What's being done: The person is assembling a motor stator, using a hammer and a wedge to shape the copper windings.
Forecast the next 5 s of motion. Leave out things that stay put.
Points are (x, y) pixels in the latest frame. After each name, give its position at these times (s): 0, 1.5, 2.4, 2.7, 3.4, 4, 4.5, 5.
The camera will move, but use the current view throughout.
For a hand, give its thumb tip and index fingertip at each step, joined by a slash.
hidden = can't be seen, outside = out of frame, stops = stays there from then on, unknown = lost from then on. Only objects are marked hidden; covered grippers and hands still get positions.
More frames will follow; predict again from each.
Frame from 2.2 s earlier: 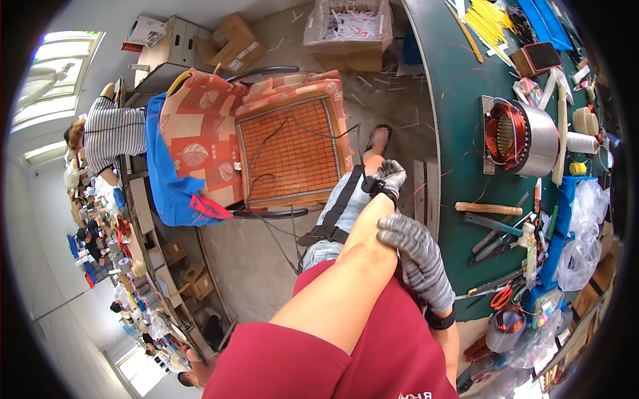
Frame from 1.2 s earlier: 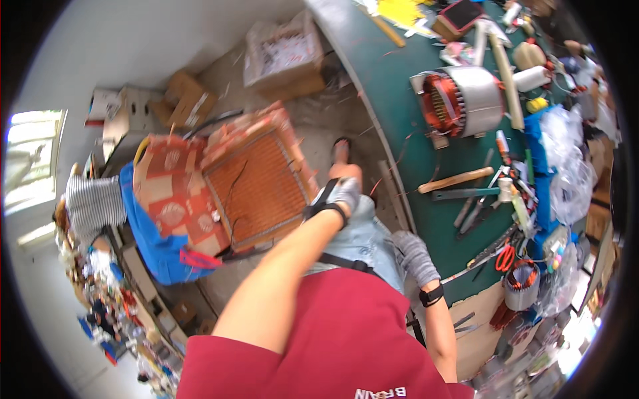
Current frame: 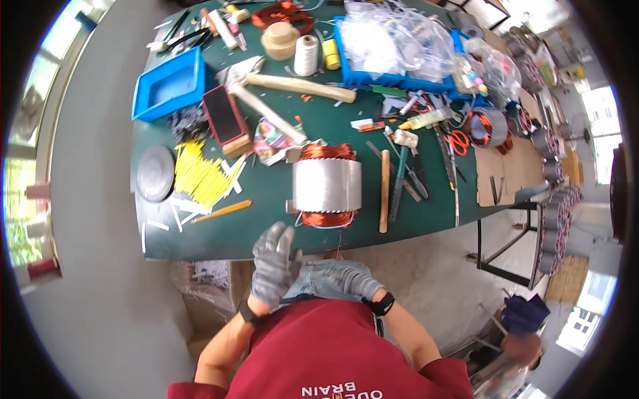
steel stator with copper windings: (326, 186) (326, 186) (326, 186) (291, 204) (287, 207) stops
long flat white stick: (268, 113) (268, 113) (313, 112) (301, 167) (292, 167) (335, 175) (304, 148) (305, 156)
left hand: (297, 253)/(291, 230) (261, 257)/(250, 243) (222, 226)/(210, 210) (255, 204)/(270, 208) (267, 228)/(266, 214) (253, 211)/(261, 207) (262, 231)/(271, 230) (259, 231)/(265, 225)
right hand: (335, 264)/(330, 259) (379, 178)/(375, 174) (353, 181)/(367, 143) (346, 213)/(365, 168) (338, 221)/(328, 188) (337, 239)/(332, 213) (340, 220)/(350, 176) (346, 209)/(347, 172)

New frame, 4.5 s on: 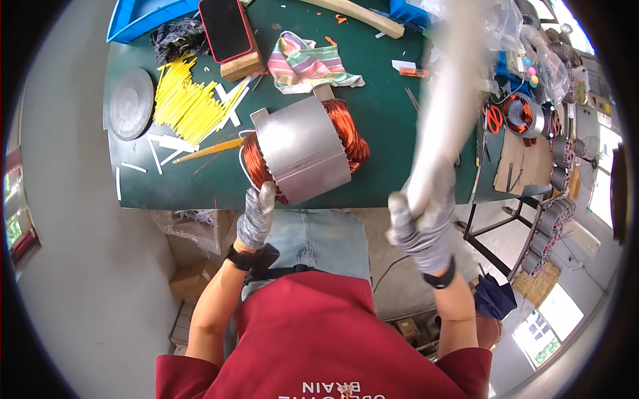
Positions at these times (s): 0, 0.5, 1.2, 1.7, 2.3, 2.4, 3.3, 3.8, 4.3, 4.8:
long flat white stick: (444, 110) (404, 105) (371, 117) (394, 112) (367, 126) (373, 126) (384, 101) (360, 125) (360, 127) (383, 119)
left hand: (269, 182)/(278, 177) (264, 181)/(270, 171) (250, 143)/(273, 141) (273, 205)/(274, 192) (276, 203)/(276, 189) (275, 205)/(275, 193) (263, 210)/(270, 187) (261, 188)/(261, 177) (271, 187)/(276, 187) (266, 187)/(270, 181)
right hand: (394, 198)/(428, 147) (395, 178)/(410, 132) (369, 174)/(371, 141) (369, 185)/(378, 148) (368, 181)/(374, 150) (374, 176)/(379, 141) (379, 183)/(391, 140) (371, 179)/(370, 139) (372, 182)/(373, 145) (362, 195)/(372, 160)

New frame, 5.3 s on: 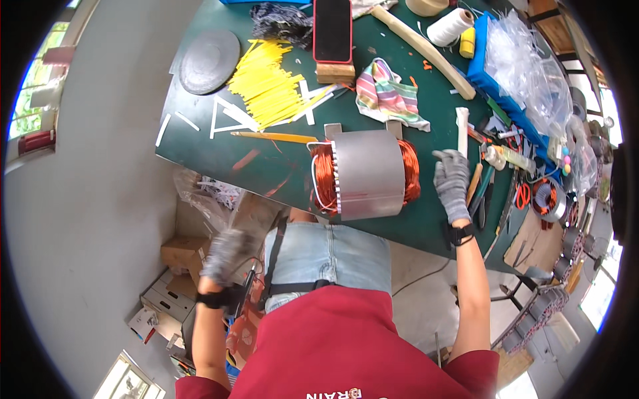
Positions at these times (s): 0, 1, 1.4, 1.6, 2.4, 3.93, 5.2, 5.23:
steel stator with copper windings: (366, 175) (381, 183) (389, 172) (389, 172) (402, 173) (400, 177) (394, 179) (392, 178)
long flat white stick: (462, 142) (460, 161) (474, 155) (547, 194) (488, 164) (491, 149) (490, 133) (502, 146)
metal roller stand: (363, 132) (363, 148) (407, 133) stops
left hand: (239, 235)/(240, 233) (374, 120)/(377, 128) (323, 164)/(327, 154) (343, 197)/(352, 192) (375, 180)/(381, 174) (363, 161)/(374, 156) (363, 157)/(381, 158) (360, 156)/(380, 159)
right hand: (435, 161)/(435, 146) (366, 226)/(370, 221) (459, 188)/(478, 171) (505, 220)/(524, 210) (462, 208)/(470, 184) (473, 204)/(481, 180) (469, 207)/(485, 183) (470, 219)/(494, 196)

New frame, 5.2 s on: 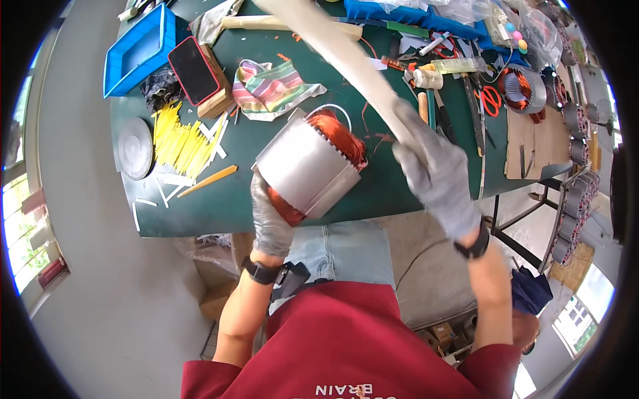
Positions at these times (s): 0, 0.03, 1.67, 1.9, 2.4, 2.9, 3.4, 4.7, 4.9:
steel stator with copper windings: (309, 167) (307, 167) (314, 170) (310, 172) (308, 172) (311, 173) (339, 206) hidden hidden
long flat white stick: (354, 65) (367, 70) (341, 110) (359, 107) (386, 143) (411, 102) stops
left hand: (261, 167)/(287, 155) (258, 167)/(287, 156) (267, 187)/(275, 168) (258, 177)/(284, 164) (256, 176)/(285, 162) (267, 194)/(288, 176) (311, 236)/(315, 221) (186, 149)/(172, 142) (168, 164)/(155, 135)
right hand: (395, 157)/(397, 120) (396, 172)/(405, 132) (383, 177)/(384, 148) (387, 189)/(396, 149) (396, 180)/(401, 163) (331, 146)/(332, 129) (376, 189)/(375, 190) unknown

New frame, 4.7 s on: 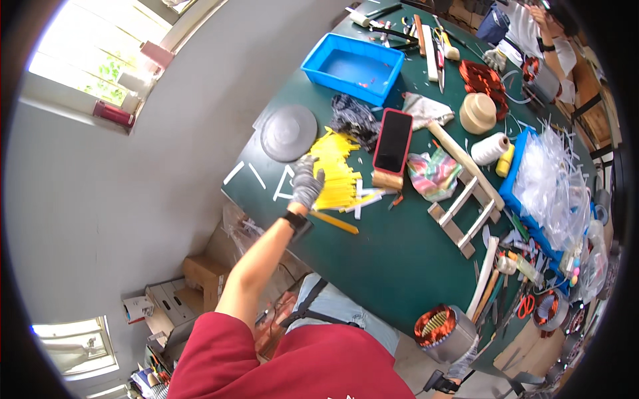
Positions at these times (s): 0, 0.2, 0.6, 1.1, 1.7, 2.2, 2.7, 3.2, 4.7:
steel stator with copper windings: hidden hidden hidden hidden hidden (440, 343) (441, 329) (443, 325) (413, 292)
round grey turntable disc: (289, 133) (290, 130) (288, 131) (284, 124) (274, 126) (260, 126) (402, 274) stops
left hand: (328, 176)/(323, 160) (300, 168)/(309, 137) (284, 166)/(295, 134) (279, 138)/(258, 112) (261, 110)/(260, 114) (243, 123)/(239, 119) (389, 264)/(387, 250) (434, 300)/(434, 304) (324, 279)/(323, 265)

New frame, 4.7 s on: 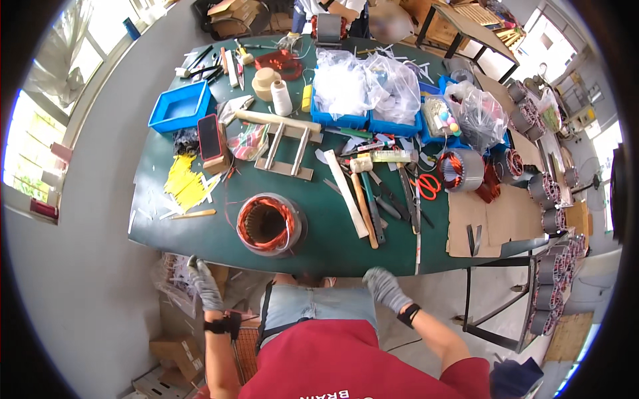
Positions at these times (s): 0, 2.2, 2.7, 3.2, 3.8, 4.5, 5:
steel stator with copper windings: (270, 224) (270, 224) (270, 224) (271, 222) (270, 220) (277, 219) (276, 211)
white-headed mallet with teal handle: (367, 190) (378, 231) (374, 199) (313, 177) (323, 221) (439, 345) hidden
left hand: (203, 255)/(203, 249) (229, 323)/(227, 318) (204, 335)/(190, 323) (296, 244)/(285, 225) (281, 248)/(284, 238) (255, 235)/(270, 225) (259, 224)/(269, 215)
right hand: (366, 278)/(364, 273) (393, 246)/(391, 235) (394, 222)/(392, 207) (348, 192)/(347, 178) (345, 241)/(350, 230) (426, 381)/(443, 364) unknown

